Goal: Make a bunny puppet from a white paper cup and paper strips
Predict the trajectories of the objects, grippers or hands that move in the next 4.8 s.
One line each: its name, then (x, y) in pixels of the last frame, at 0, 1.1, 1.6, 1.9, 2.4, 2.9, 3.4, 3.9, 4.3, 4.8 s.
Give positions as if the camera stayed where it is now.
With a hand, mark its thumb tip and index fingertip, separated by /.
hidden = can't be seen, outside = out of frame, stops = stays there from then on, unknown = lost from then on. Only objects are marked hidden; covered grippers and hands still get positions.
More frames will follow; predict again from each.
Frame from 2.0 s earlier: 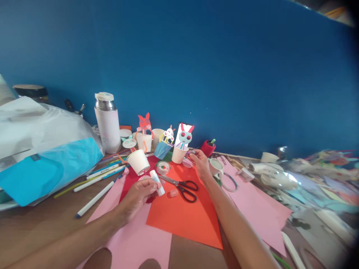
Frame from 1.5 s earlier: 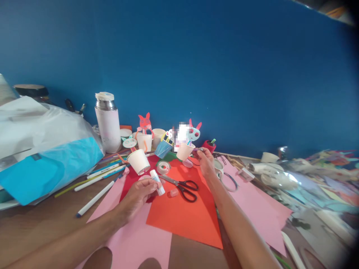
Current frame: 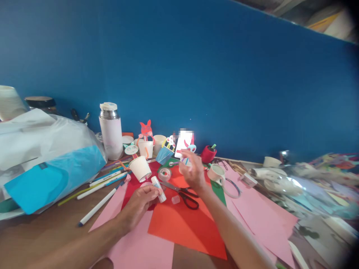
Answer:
small pink paper cutout: (181, 152) hidden hidden hidden hidden hidden (193, 170) (199, 165) stops
left hand: (160, 190)/(160, 197) (159, 189)/(159, 194) (161, 191)/(160, 197) (161, 192)/(160, 201) (164, 200)/(168, 191) (160, 198)/(161, 180) (157, 201)/(163, 187) stops
right hand: (183, 164)/(182, 154) (170, 170)/(165, 169) (170, 193)/(163, 189) (167, 196)/(161, 195) (183, 186)/(182, 186) (179, 192)/(178, 193) (195, 177)/(192, 176) (202, 170)/(199, 169) stops

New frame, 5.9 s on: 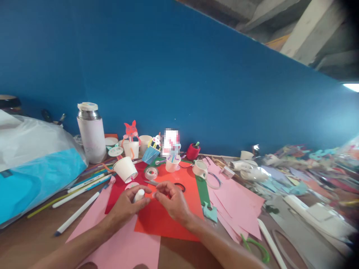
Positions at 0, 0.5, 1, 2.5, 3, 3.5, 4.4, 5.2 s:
white glue stick: (139, 197) (139, 197) (138, 197) (142, 197) (142, 194) (139, 194) (144, 198) (146, 198)
clear glue stick cap: (162, 196) (162, 196) (162, 196) (162, 196) (162, 196) (161, 193) (161, 186) (157, 189)
left hand: (150, 199)/(149, 193) (152, 199)/(150, 200) (151, 198)/(147, 201) (147, 198)/(152, 195) (147, 197)/(150, 194) (151, 197)/(148, 197) (147, 201)/(141, 204) (147, 201)/(145, 206)
right hand: (156, 193)/(157, 189) (155, 197)/(155, 193) (154, 198)/(153, 195) (162, 189)/(161, 192) (168, 181)/(169, 186) (156, 197)/(155, 201) (163, 189)/(161, 188) (160, 191)/(159, 184)

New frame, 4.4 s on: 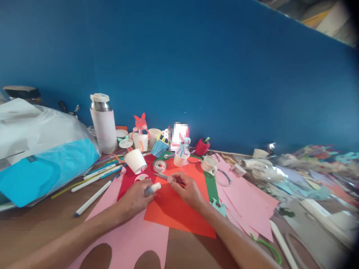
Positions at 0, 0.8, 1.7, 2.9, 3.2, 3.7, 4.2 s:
white glue stick: (153, 189) (155, 190) (158, 192) (168, 177) (162, 182) stops
clear glue stick cap: (170, 179) (167, 182) (164, 189) (177, 175) (169, 184) hidden hidden
left hand: (156, 193)/(150, 195) (156, 193)/(154, 197) (155, 196)/(155, 199) (156, 186)/(153, 190) (157, 184)/(155, 189) (160, 187)/(158, 192) (160, 187)/(159, 191)
right hand: (172, 182)/(170, 181) (169, 184)/(168, 177) (165, 191)/(162, 187) (178, 173)/(177, 173) (172, 181)/(170, 182) (163, 189)/(161, 190) (164, 189)/(163, 190)

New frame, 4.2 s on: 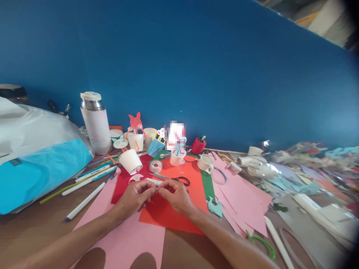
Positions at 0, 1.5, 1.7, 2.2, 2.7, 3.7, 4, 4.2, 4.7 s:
right hand: (159, 189)/(158, 191) (190, 152)/(190, 150) (190, 152)/(190, 151) (190, 152)/(191, 152) (191, 153)/(191, 153) (192, 156)/(193, 156) (191, 157)/(193, 155) (191, 157)/(193, 153) (190, 156)/(191, 156)

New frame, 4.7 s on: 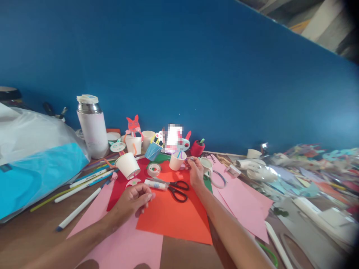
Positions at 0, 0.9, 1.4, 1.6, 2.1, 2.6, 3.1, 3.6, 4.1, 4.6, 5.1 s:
white glue stick: (156, 185) (156, 185) (156, 185) (156, 185) (156, 185) (155, 188) (156, 178) (150, 202) (151, 209) stops
clear glue stick cap: (164, 186) (164, 186) (163, 187) (163, 187) (162, 188) (163, 182) (164, 175) (153, 188) (153, 197) stops
small pink paper cutout: (153, 196) (153, 197) (150, 194) (152, 194) (145, 186) (146, 186) (142, 181) (144, 182) (145, 185) stops
left hand: (153, 193)/(150, 198) (152, 195)/(150, 200) (153, 195)/(148, 201) (151, 192)/(148, 198) (145, 184)/(144, 189) (144, 185)/(144, 190) (140, 181)/(141, 185) (141, 182)/(141, 187) (144, 185)/(142, 191) (146, 187)/(144, 193) (147, 186)/(144, 192)
right hand: (189, 160)/(190, 159) (193, 158)/(195, 153) (154, 197)/(153, 193) (157, 193)/(156, 189) (161, 189)/(161, 186) (157, 190)/(156, 186) (162, 180)/(162, 173) (155, 189)/(153, 182) (155, 188)/(151, 187) (152, 188)/(149, 190) (153, 189)/(150, 192)

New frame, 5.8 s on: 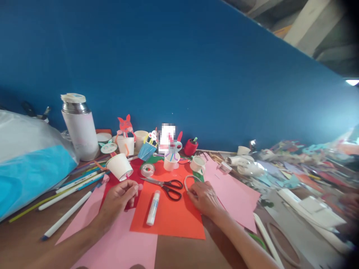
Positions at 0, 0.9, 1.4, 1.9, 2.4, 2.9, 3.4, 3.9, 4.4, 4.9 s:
small pink paper cutout: (140, 187) (138, 185) (142, 191) (144, 194) hidden hidden hidden hidden hidden hidden
thin tape roll: (192, 185) (154, 184) (152, 187) (152, 187) (152, 185) (151, 185) (152, 185) (151, 186) (158, 191) (158, 191)
paper cup bunny puppet with white face and green ears: (118, 164) (118, 164) (118, 164) (118, 164) (118, 164) (118, 164) (119, 164) (123, 162) (140, 175) (143, 176)
left hand: (139, 185)/(138, 190) (136, 184)/(137, 191) (141, 189)/(140, 195) (145, 194)/(145, 199) (146, 196)/(147, 198) (137, 184)/(136, 190) (115, 165)/(107, 158) (120, 167)/(115, 164) (137, 184)/(132, 185) (141, 186)/(135, 189)
right hand: (192, 191)/(194, 194) (157, 195)/(157, 195) (155, 193)/(153, 192) (150, 197)/(149, 197) (151, 197)/(150, 198) (153, 196)/(150, 198) (152, 198)/(150, 199) (153, 195)/(151, 196) (160, 179)/(158, 180) (158, 176)/(155, 176)

